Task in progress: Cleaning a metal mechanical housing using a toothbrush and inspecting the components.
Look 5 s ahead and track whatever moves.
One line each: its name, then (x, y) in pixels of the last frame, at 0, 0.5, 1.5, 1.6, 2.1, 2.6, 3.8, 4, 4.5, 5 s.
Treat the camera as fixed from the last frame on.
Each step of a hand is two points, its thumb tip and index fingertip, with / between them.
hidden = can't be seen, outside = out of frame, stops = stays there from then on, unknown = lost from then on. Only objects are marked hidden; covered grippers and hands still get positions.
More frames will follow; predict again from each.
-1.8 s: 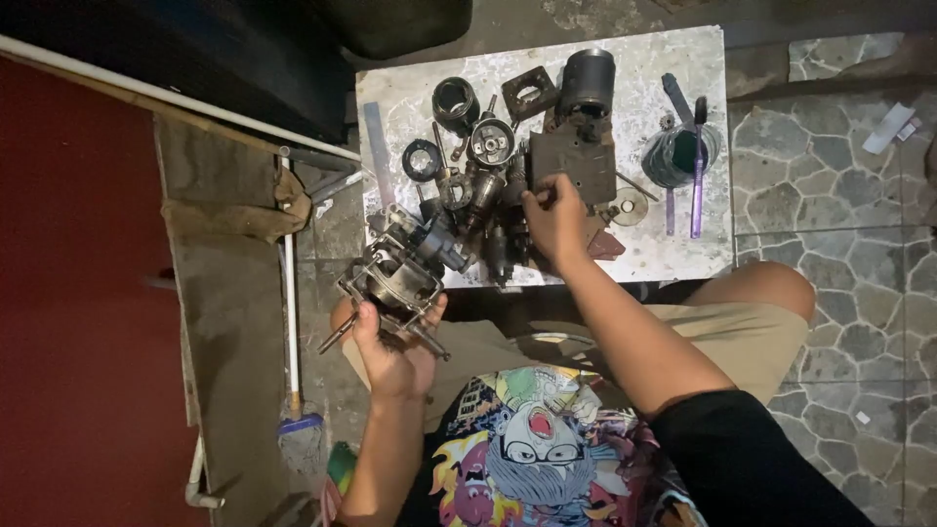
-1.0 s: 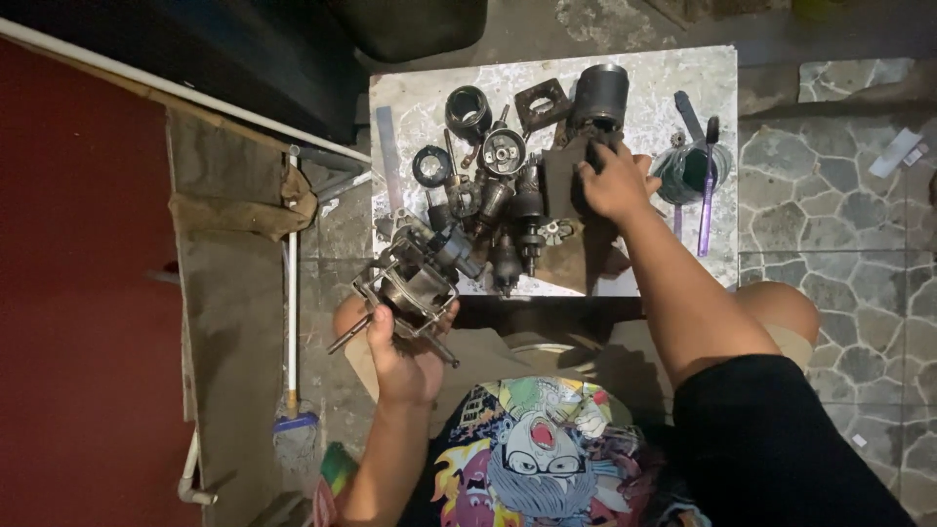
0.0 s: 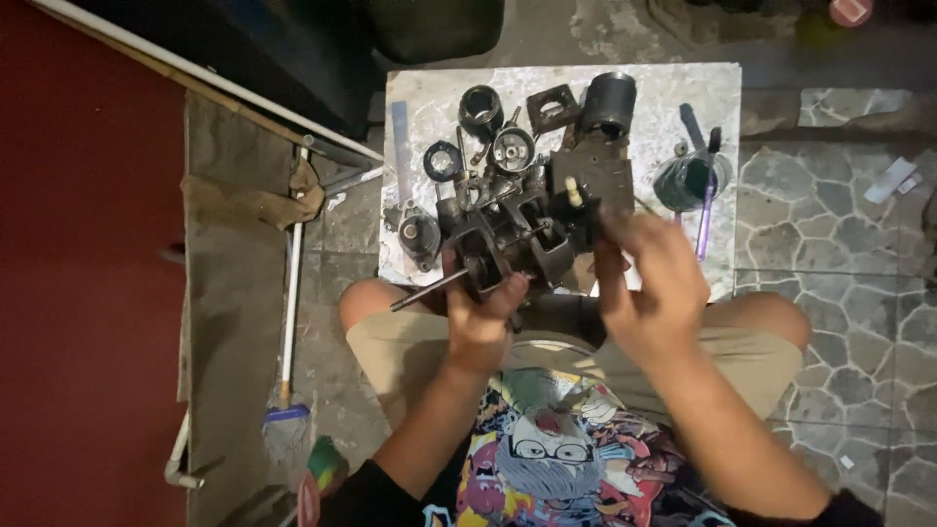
metal fan motor with shaft: (507, 244) (521, 241) (539, 262) (538, 261) (534, 263) (522, 265) (483, 270) (485, 251) (522, 234) (539, 233)
small dark abrasive pad: (606, 228) (619, 248) (621, 249) (677, 249) (621, 274) (628, 251) (568, 249) (584, 272) (631, 229) (657, 191)
left hand: (524, 288)/(478, 241) (526, 263)/(500, 221) (563, 310)/(501, 231) (552, 312)/(497, 233) (547, 310)/(501, 231) (501, 316)/(486, 254) (433, 284)/(473, 249) (437, 250)/(481, 228) (472, 220)/(522, 205) (485, 233)/(529, 209)
right hand: (600, 236)/(596, 221) (637, 262)/(626, 254) (633, 278)/(622, 266) (697, 254)/(685, 246) (644, 298)/(631, 291) (666, 269)/(645, 263) (588, 274)/(580, 257) (602, 271)/(597, 259) (648, 238)/(641, 226) (676, 209)/(677, 183)

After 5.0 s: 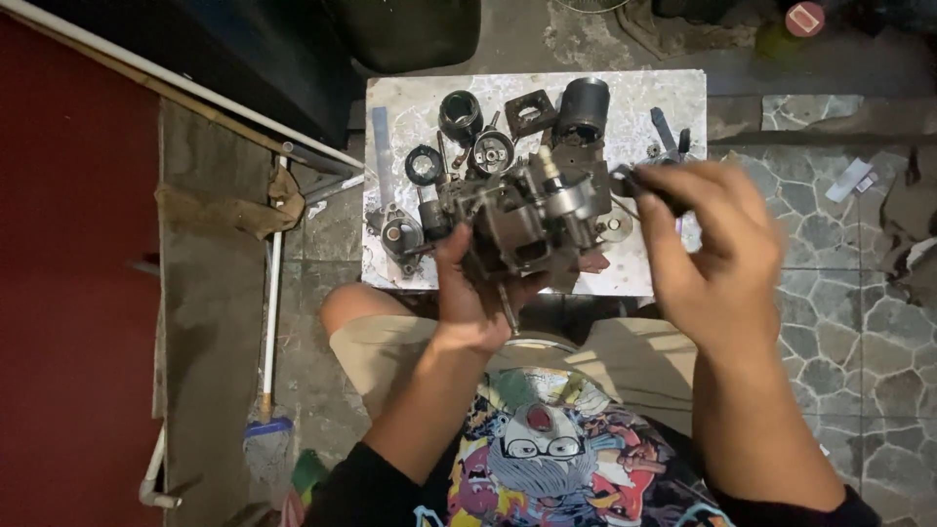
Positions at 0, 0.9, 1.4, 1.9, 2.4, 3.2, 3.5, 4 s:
metal fan motor with shaft: (518, 227) (517, 216) (524, 216) (521, 220) (511, 223) (516, 234) (522, 239) (534, 262)
small dark abrasive pad: (628, 181) (606, 203) (607, 222) (586, 230) (598, 236) (597, 219) (604, 227) (613, 244)
left hand: (466, 227)/(508, 205) (464, 209)/(530, 200) (480, 215)/(541, 208) (496, 216)/(527, 216) (479, 219)/(502, 217) (519, 266)/(473, 222) (526, 271)/(471, 218) (557, 312)/(490, 233)
right hand: (647, 198)/(646, 173) (633, 214)/(617, 203) (623, 231)/(609, 220) (595, 247)/(591, 240) (616, 247)/(617, 259) (610, 228)/(611, 217) (614, 253)/(609, 238) (664, 264)/(611, 252)

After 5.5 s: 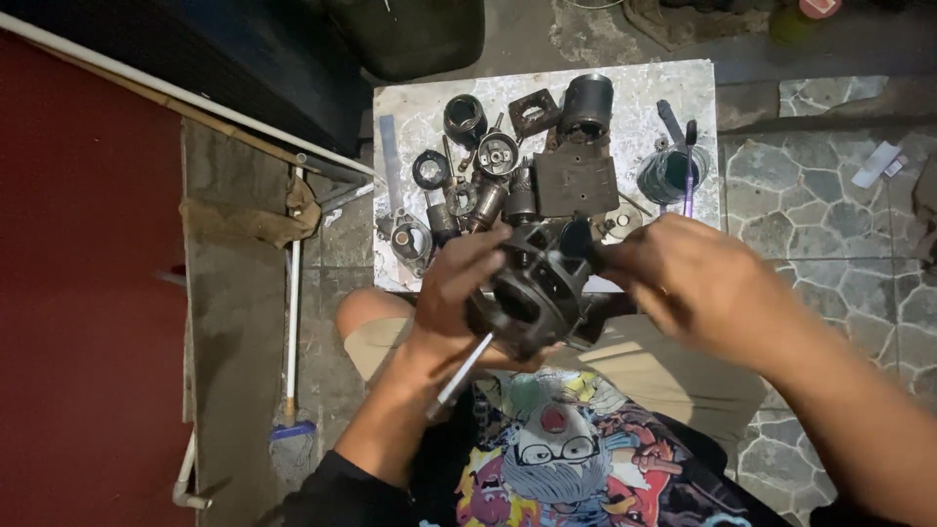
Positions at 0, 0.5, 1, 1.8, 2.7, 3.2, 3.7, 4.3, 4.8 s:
metal fan motor with shaft: (536, 290) (517, 295) (530, 295) (505, 254) (527, 204) (571, 179) (569, 181) (550, 211) (551, 217)
small dark abrasive pad: (590, 256) (603, 246) (594, 247) (608, 220) (618, 183) hidden hidden (596, 132) (568, 170)
left hand: (543, 358)/(495, 254) (532, 357)/(475, 249) (540, 360)/(491, 247) (472, 293)/(485, 225) (494, 198)/(515, 192) (584, 258)/(545, 202) (476, 170)/(538, 142) (507, 203)/(549, 192) (515, 209)/(540, 197)
right hand: (628, 267)/(610, 261) (652, 244)/(622, 231) (645, 248)/(601, 255) (651, 230)/(647, 229) (633, 183)/(613, 166) (652, 134)/(625, 138) (619, 99)/(607, 93) (623, 136)/(614, 118) (597, 207)/(583, 191)

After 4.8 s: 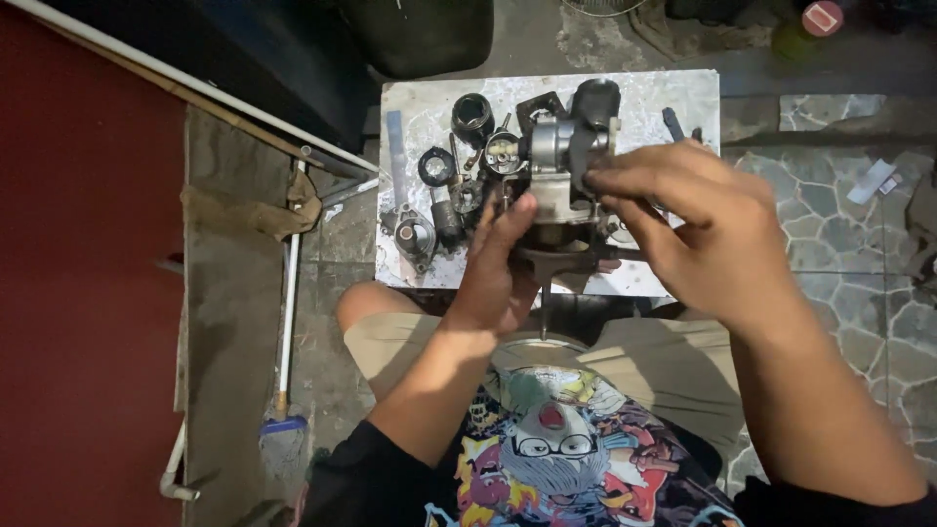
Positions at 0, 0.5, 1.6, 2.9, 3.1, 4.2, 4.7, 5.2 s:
metal fan motor with shaft: (564, 212) (560, 225) (565, 219) (547, 235) (546, 237) (555, 222) (555, 222) (554, 230)
small dark abrasive pad: (584, 165) (607, 188) (597, 185) (590, 207) (584, 207) (594, 204) (591, 214) (585, 222)
left hand: (531, 202)/(553, 193) (524, 212)/(558, 205) (537, 211)/(541, 189) (536, 247)/(519, 200) (536, 251)/(522, 209) (542, 231)/(521, 190) (546, 235)/(521, 186) (546, 241)/(521, 193)
right hand: (611, 203)/(599, 186) (618, 219)/(612, 205) (605, 225)/(604, 232) (567, 244)/(573, 236) (572, 256)/(575, 248) (619, 247)/(618, 229) (590, 223)/(599, 274) (585, 245)/(589, 232)

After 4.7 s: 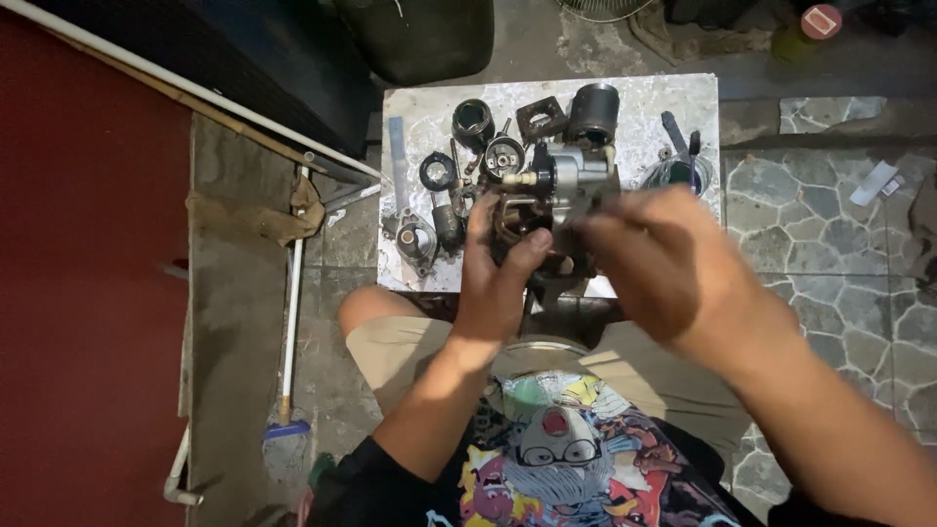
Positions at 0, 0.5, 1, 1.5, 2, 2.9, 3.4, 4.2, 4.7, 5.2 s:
metal fan motor with shaft: (553, 222) (553, 231) (553, 223) (553, 216) (550, 216) (523, 236) (520, 266) (503, 251) (515, 227) (511, 234)
small dark abrasive pad: (589, 214) (583, 222) (574, 227) (572, 237) (568, 236) (658, 199) (572, 241) (608, 228) (561, 250) (549, 262)
left hand: (544, 234)/(520, 187) (545, 241)/(520, 194) (543, 240)/(520, 190) (537, 238)/(520, 192) (530, 235)/(514, 186) (482, 229)/(532, 215) (475, 258)/(521, 241) (447, 232)/(551, 228) (462, 234)/(554, 223) (460, 229)/(525, 217)
right hand: (588, 223)/(598, 273) (583, 245)/(587, 231) (570, 255)/(580, 242) (569, 253)/(576, 299) (566, 243)/(566, 293) (666, 224)/(677, 198) (584, 262)/(583, 248) (629, 242)/(626, 225) (568, 284)/(572, 260) (568, 271)/(561, 261)

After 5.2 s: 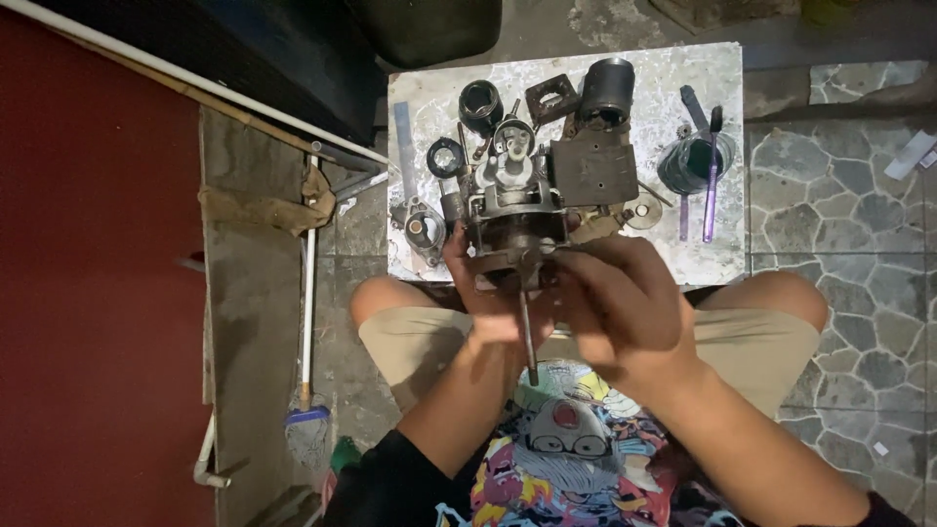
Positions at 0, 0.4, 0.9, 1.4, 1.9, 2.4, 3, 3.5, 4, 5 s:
metal fan motor with shaft: (518, 227) (507, 225) (505, 223) (505, 231) (513, 226) (510, 223) (502, 218) (508, 176) (528, 180) (508, 171)
small dark abrasive pad: (555, 261) (541, 255) (558, 252) (571, 253) (566, 259) (574, 258) (576, 247) (688, 204) (603, 211) (619, 239)
left hand: (464, 223)/(533, 208) (452, 230)/(518, 205) (456, 238)/(528, 197) (447, 233)/(543, 192) (442, 234)/(562, 194) (443, 224)/(556, 177) (441, 221)/(551, 171) (455, 191)/(500, 140) (500, 194)/(535, 174) (472, 181)/(532, 161)
right hand: (576, 270)/(568, 259) (570, 269)/(560, 261) (571, 269)/(562, 264) (586, 266)/(580, 258) (578, 268)/(567, 266) (584, 262)/(579, 258) (581, 257)/(578, 252) (696, 225)/(707, 207) (621, 214)/(617, 206) (599, 263)/(611, 238)

